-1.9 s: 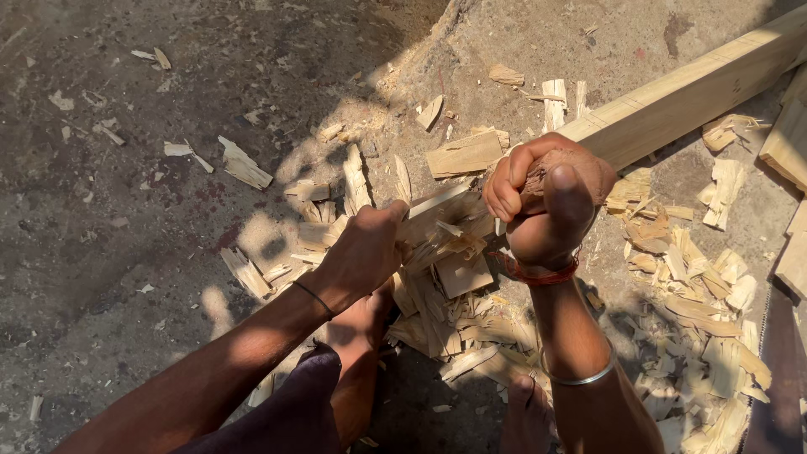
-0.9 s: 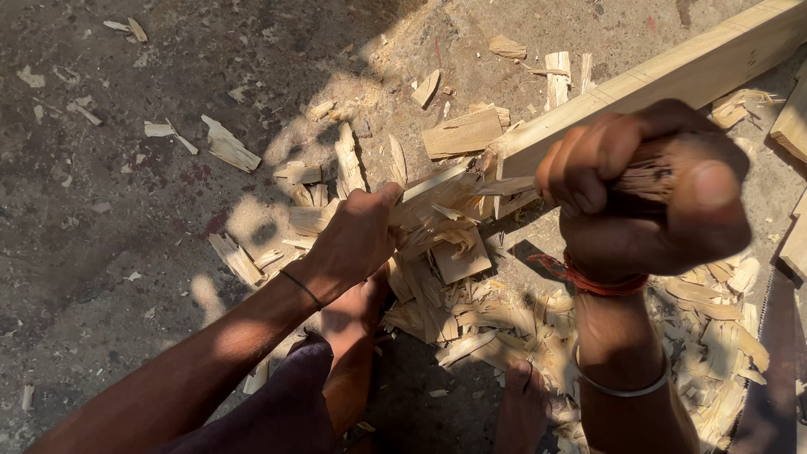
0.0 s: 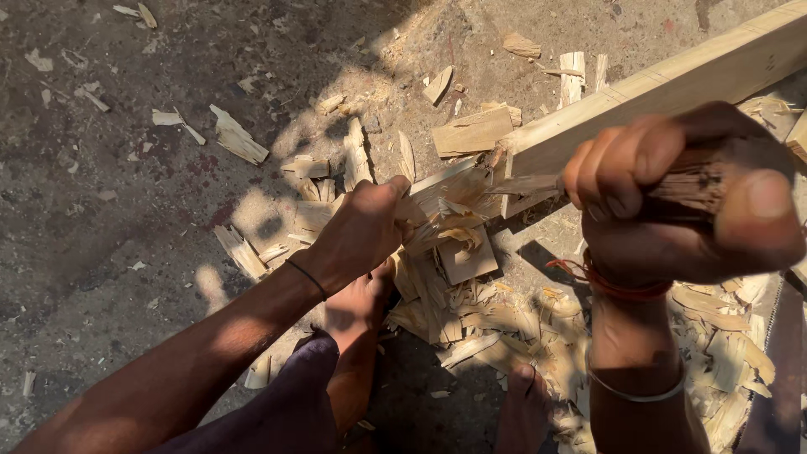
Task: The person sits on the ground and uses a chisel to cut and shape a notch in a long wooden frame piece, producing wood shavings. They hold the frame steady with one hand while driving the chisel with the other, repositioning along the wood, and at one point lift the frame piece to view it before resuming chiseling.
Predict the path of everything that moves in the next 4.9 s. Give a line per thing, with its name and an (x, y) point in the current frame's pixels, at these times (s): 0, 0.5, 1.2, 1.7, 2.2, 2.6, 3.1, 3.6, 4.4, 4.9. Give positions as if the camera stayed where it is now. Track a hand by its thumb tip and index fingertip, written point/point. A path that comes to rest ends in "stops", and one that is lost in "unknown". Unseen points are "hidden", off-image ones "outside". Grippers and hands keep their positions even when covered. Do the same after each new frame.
wooden-handled chisel: (605, 185) (604, 171) (568, 172) (595, 193) (607, 199) (604, 199) (550, 207) (588, 215) (658, 197) (590, 200)
long notched wooden frame piece: (612, 113) (618, 106) (639, 106) (628, 122) (631, 120) (631, 121) (641, 115) (622, 127) stops
left hand: (410, 226)/(406, 206) (419, 232)/(420, 215) (427, 226)/(432, 199) (429, 219)/(427, 211) (423, 231)/(421, 213) (427, 234)/(419, 215) (422, 240)/(431, 211) (404, 239)/(424, 215) stops
right hand: (717, 181)/(620, 182) (758, 175)/(638, 168) (684, 165)/(575, 167) (785, 202)/(637, 203) (647, 171)/(567, 167) (634, 167)/(552, 166) (693, 192)/(573, 196) (703, 274)/(598, 216) (703, 184)/(613, 195) (637, 235)/(626, 205)

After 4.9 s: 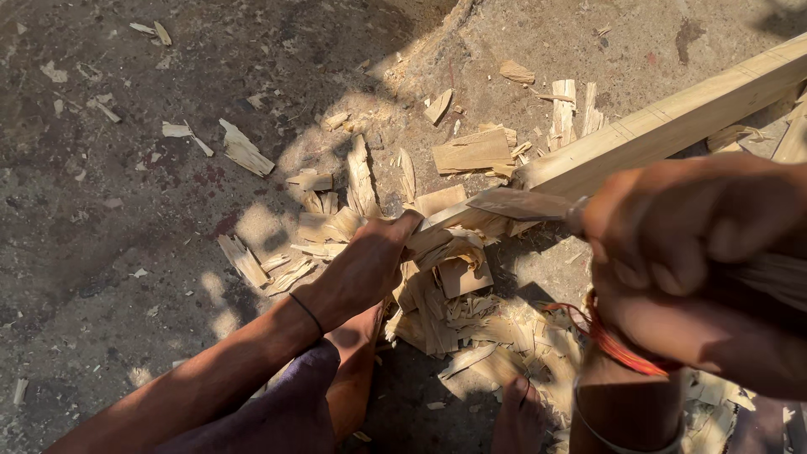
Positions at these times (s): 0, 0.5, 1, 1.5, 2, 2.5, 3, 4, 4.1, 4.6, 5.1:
wooden-handled chisel: (583, 217) (542, 211) (544, 211) (548, 199) (561, 214) (566, 217) (627, 218) (559, 202) (567, 197) (586, 202) (615, 196)
long notched wooden frame piece: (615, 149) (622, 143) (620, 142) (618, 142) (620, 142) (622, 141) (617, 145) (616, 140) (615, 141) (616, 129) (617, 126)
left hand: (405, 254)/(419, 230) (398, 250)/(411, 218) (401, 250)/(408, 233) (399, 248)/(416, 221) (390, 248)/(406, 220) (393, 251)/(408, 225) (400, 252)/(421, 216) (393, 240)/(412, 205) (396, 244)/(408, 217) (394, 241)/(414, 212) (395, 242)/(413, 211)
right hand: (625, 250)/(616, 223) (579, 192)/(530, 204) (606, 198)/(538, 197) (605, 177)/(534, 195) (646, 201)/(566, 208) (654, 199)/(570, 206) (800, 252)/(655, 230) (611, 187)/(544, 190) (630, 178)/(560, 189) (712, 181)/(610, 191) (738, 201)/(629, 194)

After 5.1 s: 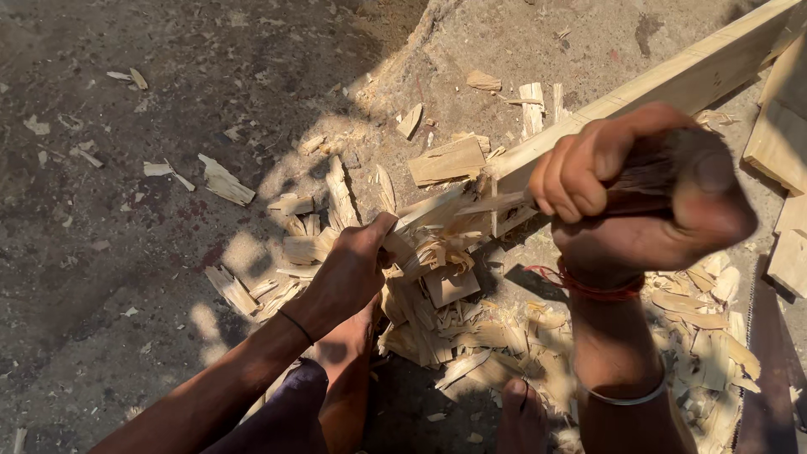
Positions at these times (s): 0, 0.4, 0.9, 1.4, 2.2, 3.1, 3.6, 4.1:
wooden-handled chisel: (580, 192) (540, 191) (556, 200) (576, 206) (516, 208) (589, 202) (569, 218) (502, 213)
long notched wooden frame piece: (586, 121) (591, 129) (585, 130) (588, 127) (593, 136) (590, 136) (592, 132) (597, 137)
left hand: (384, 256)/(399, 224) (377, 256)/(392, 228) (383, 261)/(397, 227) (380, 258)/(394, 232) (384, 254)/(400, 228) (404, 259)/(415, 224) stops
right hand: (693, 185)/(594, 188) (588, 165)/(541, 185) (609, 169)/(550, 193) (722, 203)/(608, 199) (561, 175)/(519, 189) (734, 196)/(613, 201) (647, 199)/(563, 197) (543, 199)/(497, 216)

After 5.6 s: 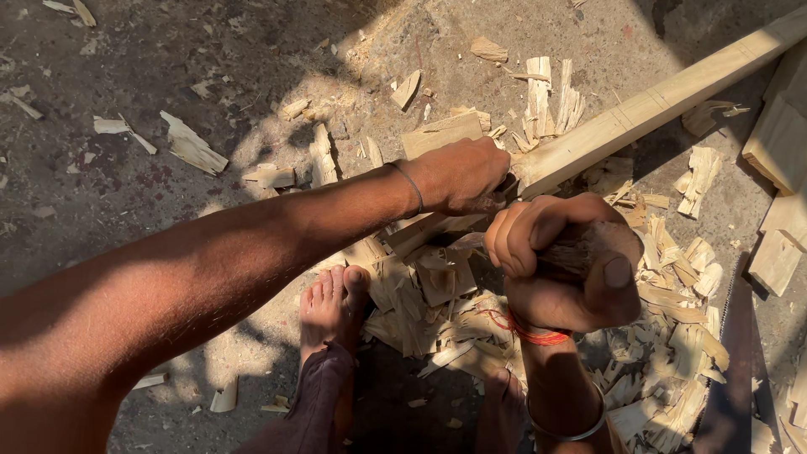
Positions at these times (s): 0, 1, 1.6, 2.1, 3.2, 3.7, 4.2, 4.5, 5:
wooden-handled chisel: (540, 246) (555, 254) (536, 246) (532, 270) (565, 275) (606, 279) (615, 270) (550, 254) (525, 253)
long notched wooden frame piece: (598, 136) (579, 150) (572, 148) (577, 149) (562, 163) (564, 160) (568, 157) stops
left hand: (494, 208)/(483, 183) (493, 201)/(476, 179) (501, 199)/(479, 175) (494, 195)/(484, 178) (528, 194)/(522, 156) (527, 191)/(524, 153) (517, 191)/(516, 161) (528, 183)/(523, 152) (528, 193)/(524, 156)
right hand: (619, 265)/(538, 250) (633, 264)/(539, 250) (643, 259)/(560, 239) (590, 293)/(522, 269) (652, 289)/(552, 261) (707, 293)/(581, 264) (672, 264)/(570, 254) (619, 249)/(520, 236) (567, 264)/(499, 228)

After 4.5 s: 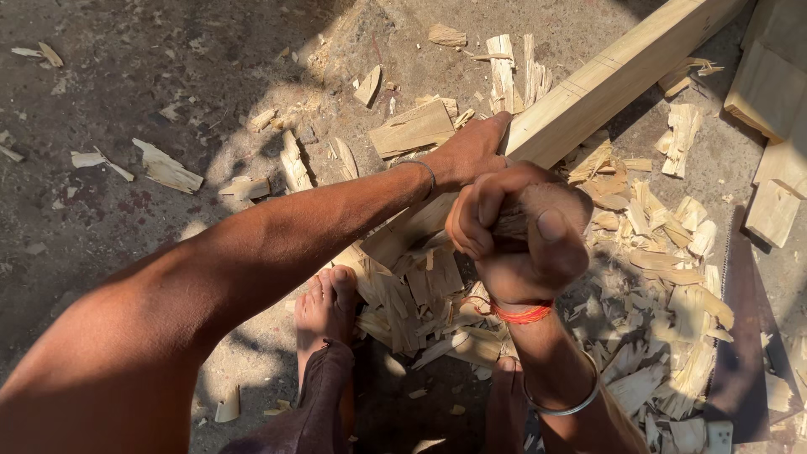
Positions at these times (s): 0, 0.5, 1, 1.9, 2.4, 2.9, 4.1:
wooden-handled chisel: (511, 224) (489, 227) (578, 230) (630, 250) (516, 264) (569, 228) (484, 240)
left hand: (511, 163)/(504, 133) (513, 172)/(505, 137) (525, 168)/(520, 133) (520, 166)/(512, 134) stops
right hand: (570, 210)/(484, 212) (526, 232)/(466, 207) (724, 279)/(586, 262) (797, 319)/(635, 272) (604, 267)/(532, 248) (690, 260)/(579, 222) (525, 233)/(477, 248)

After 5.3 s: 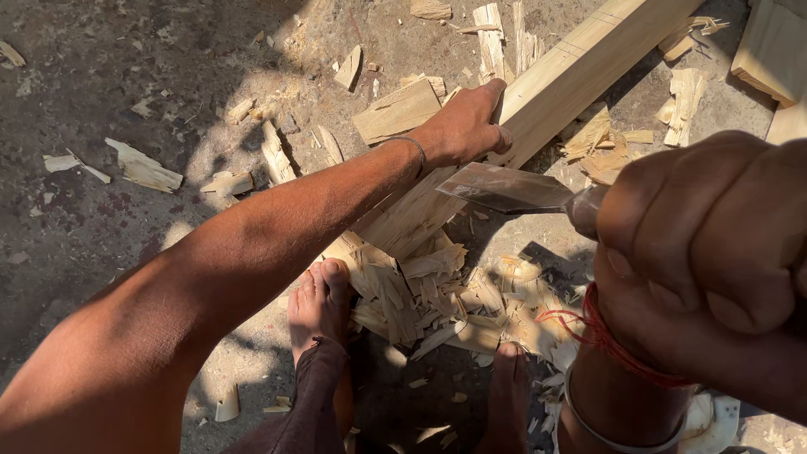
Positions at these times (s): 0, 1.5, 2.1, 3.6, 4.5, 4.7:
wooden-handled chisel: (580, 209) (470, 205) (587, 193) (480, 192) (499, 214) (525, 215)
left hand: (501, 145)/(491, 119) (501, 138)/(493, 100) (502, 139)/(491, 107) (504, 139)/(497, 103) (507, 139)/(495, 110) (507, 142)/(499, 115)
right hand: (638, 203)/(530, 195) (509, 160)/(481, 182) (697, 212)/(575, 193) (526, 170)/(467, 192) (607, 221)/(501, 204) (681, 251)/(528, 204)

